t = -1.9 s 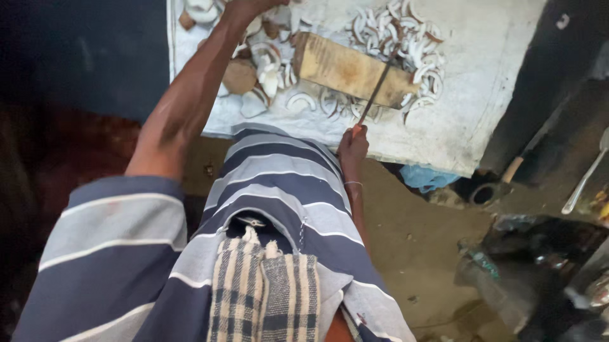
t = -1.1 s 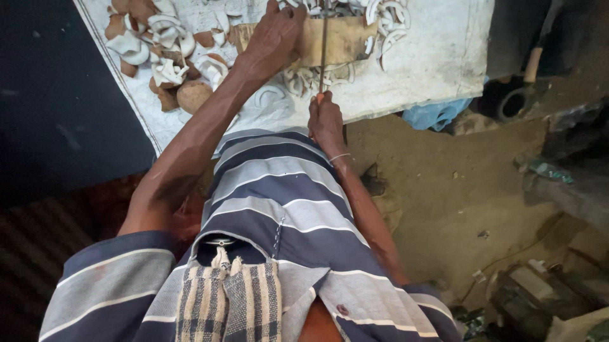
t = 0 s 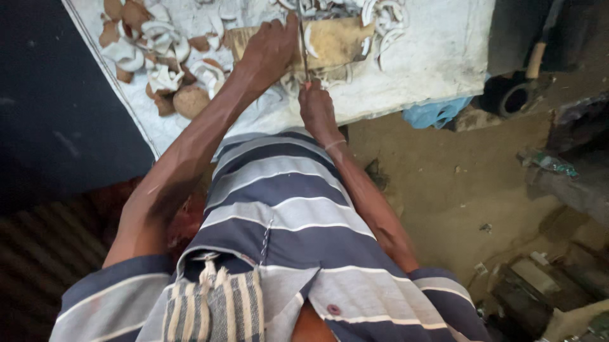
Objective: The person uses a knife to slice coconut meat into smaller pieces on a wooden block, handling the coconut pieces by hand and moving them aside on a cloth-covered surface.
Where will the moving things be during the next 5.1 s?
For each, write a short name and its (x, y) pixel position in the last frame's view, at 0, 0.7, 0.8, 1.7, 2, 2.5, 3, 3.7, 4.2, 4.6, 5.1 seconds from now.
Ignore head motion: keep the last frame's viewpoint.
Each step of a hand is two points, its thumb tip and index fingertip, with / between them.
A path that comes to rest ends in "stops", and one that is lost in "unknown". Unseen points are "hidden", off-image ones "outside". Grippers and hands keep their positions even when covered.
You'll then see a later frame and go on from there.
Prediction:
knife with orange handle: (304, 55) (305, 54) (306, 66) (303, 67) (303, 55) (305, 71) (300, 54) (299, 54) (296, 51) (292, 45) (317, 50)
left hand: (289, 50)/(291, 13) (286, 46)/(291, 10) (284, 48)/(290, 10) (284, 49)/(289, 11) (288, 46)/(291, 12) (281, 42)/(289, 15) (283, 47)/(285, 12) (285, 40)/(288, 19) (283, 45)/(286, 24) (285, 49)/(286, 11) (286, 35)/(288, 22)
right hand: (309, 82)/(306, 91) (308, 87)/(305, 96) (306, 103)/(311, 107) (302, 98)/(310, 100) (300, 85)/(305, 89) (303, 104)/(312, 107) (299, 88)/(305, 93) (296, 88)/(302, 90) (292, 78)/(299, 82) (294, 74)/(300, 74) (325, 79)/(336, 80)

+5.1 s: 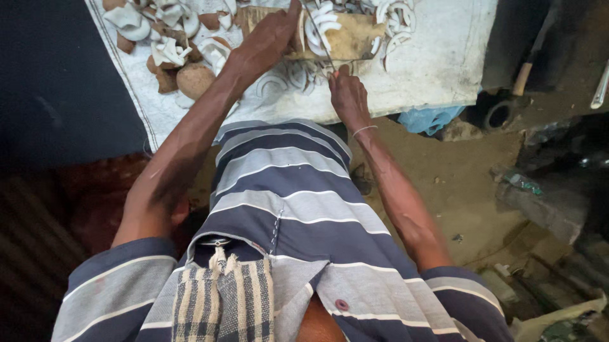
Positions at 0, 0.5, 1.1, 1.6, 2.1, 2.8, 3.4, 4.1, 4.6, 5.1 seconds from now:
knife with orange handle: (324, 46) (326, 43) (328, 61) (315, 65) (312, 69) (309, 53) (309, 57) (313, 67) (310, 68) (300, 57)
left hand: (295, 27)/(298, 15) (291, 43)/(298, 10) (289, 51)/(295, 4) (292, 47)/(295, 10) (298, 46)/(299, 15) (297, 40)/(304, 26) (294, 37)/(303, 7) (296, 46)/(301, 18) (291, 45)/(301, 25) (288, 44)/(296, 19)
right hand: (330, 75)/(340, 76) (328, 73)/(334, 82) (330, 88)/(336, 95) (311, 99)/(316, 105) (308, 101)/(316, 103) (304, 81)/(312, 87) (307, 87)/(311, 91) (307, 98)/(311, 106) (305, 95)/(311, 100) (298, 82)/(306, 87)

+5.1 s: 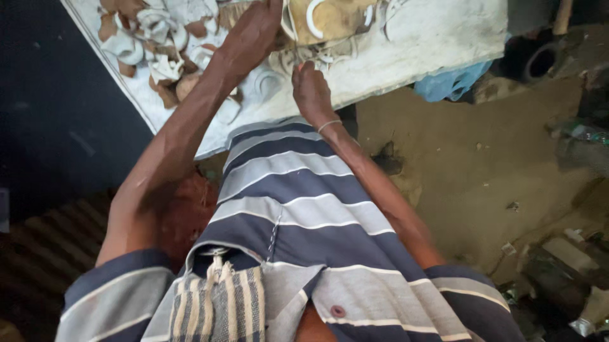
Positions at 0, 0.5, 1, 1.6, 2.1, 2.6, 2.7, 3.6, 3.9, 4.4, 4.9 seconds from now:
knife with orange handle: (295, 40) (293, 28) (305, 53) (298, 29) (308, 56) (305, 54) (303, 45) (307, 59) (303, 53) (307, 57) (302, 45)
left hand: (278, 29)/outside (293, 38)/outside (283, 28)/outside (289, 34)/outside (282, 24)/outside (279, 28)/(284, 8) (283, 27)/(285, 7) (277, 29)/(283, 4) stops
right hand: (296, 68)/(305, 72) (296, 55)/(301, 53) (306, 88)/(316, 96) (297, 55)/(303, 58) (307, 91)/(316, 98) (306, 86)/(315, 93) (304, 77)/(313, 84) (307, 94)/(315, 99) (303, 87)/(311, 94) (308, 93)/(315, 100) (303, 72)/(310, 79)

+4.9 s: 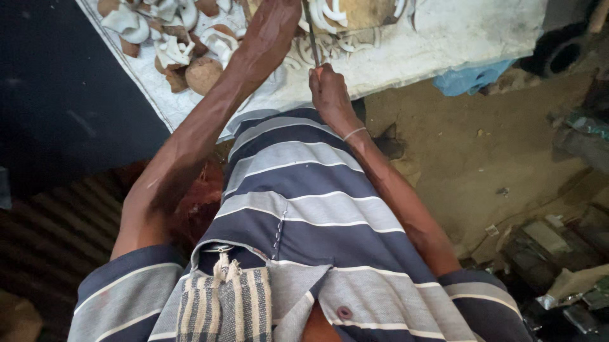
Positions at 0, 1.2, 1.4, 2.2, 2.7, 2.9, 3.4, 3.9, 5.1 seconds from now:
knife with orange handle: (312, 40) (339, 16) (338, 13) (337, 19) (360, 26) (325, 38) (318, 50) (318, 37) (315, 49)
chunk of coconut meat: (302, 18) (288, 7) (292, 7) (267, 7) (299, 9) stops
left hand: (287, 25)/(297, 0) (289, 29)/outside (295, 31)/outside (280, 32)/outside (304, 29)/outside (305, 26)/outside (306, 32)/outside (297, 25)/outside (316, 37)/outside
right hand: (312, 70)/(319, 76) (358, 42)/(370, 36) (356, 43)/(370, 39) (343, 60)/(348, 65) (357, 66)/(361, 72) (328, 77)/(332, 80) (318, 89)/(327, 91) (318, 71)/(328, 71) (307, 79)/(311, 87)

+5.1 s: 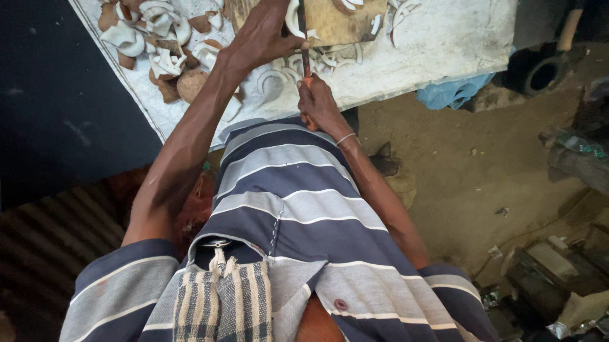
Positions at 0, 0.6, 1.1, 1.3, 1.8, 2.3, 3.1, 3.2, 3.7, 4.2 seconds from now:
knife with orange handle: (305, 55) (308, 48) (326, 41) (323, 52) (358, 39) (339, 45) (315, 54) (314, 54) (313, 47) (311, 53)
chunk of coconut meat: (294, 18) (298, 23) (298, 13) (276, 9) (282, 16) (309, 16) (302, 20) stops
left hand: (306, 43)/outside (300, 46)/(295, 2) (303, 37)/outside (285, 29)/outside (293, 40)/outside (311, 39)/outside (299, 37)/(302, 5) (300, 38)/(303, 5) (306, 46)/(300, 9) (297, 42)/(298, 3)
right hand: (297, 83)/(301, 91) (304, 80)/(309, 85) (322, 68)/(322, 82) (320, 83)/(323, 90) (364, 66)/(371, 69) (330, 77)/(335, 81) (313, 86)/(320, 90) (313, 85)/(319, 89) (309, 74)/(316, 77) (308, 84)/(315, 87)

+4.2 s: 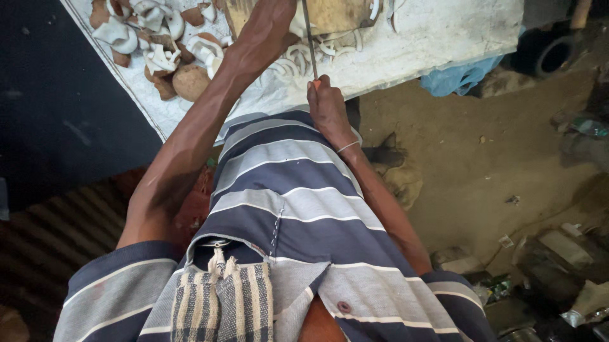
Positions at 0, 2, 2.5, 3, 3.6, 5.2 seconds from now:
left hand: (297, 41)/outside (286, 36)/(294, 4) (288, 31)/(290, 20) (289, 32)/(287, 9) (288, 13)/(284, 13) unknown

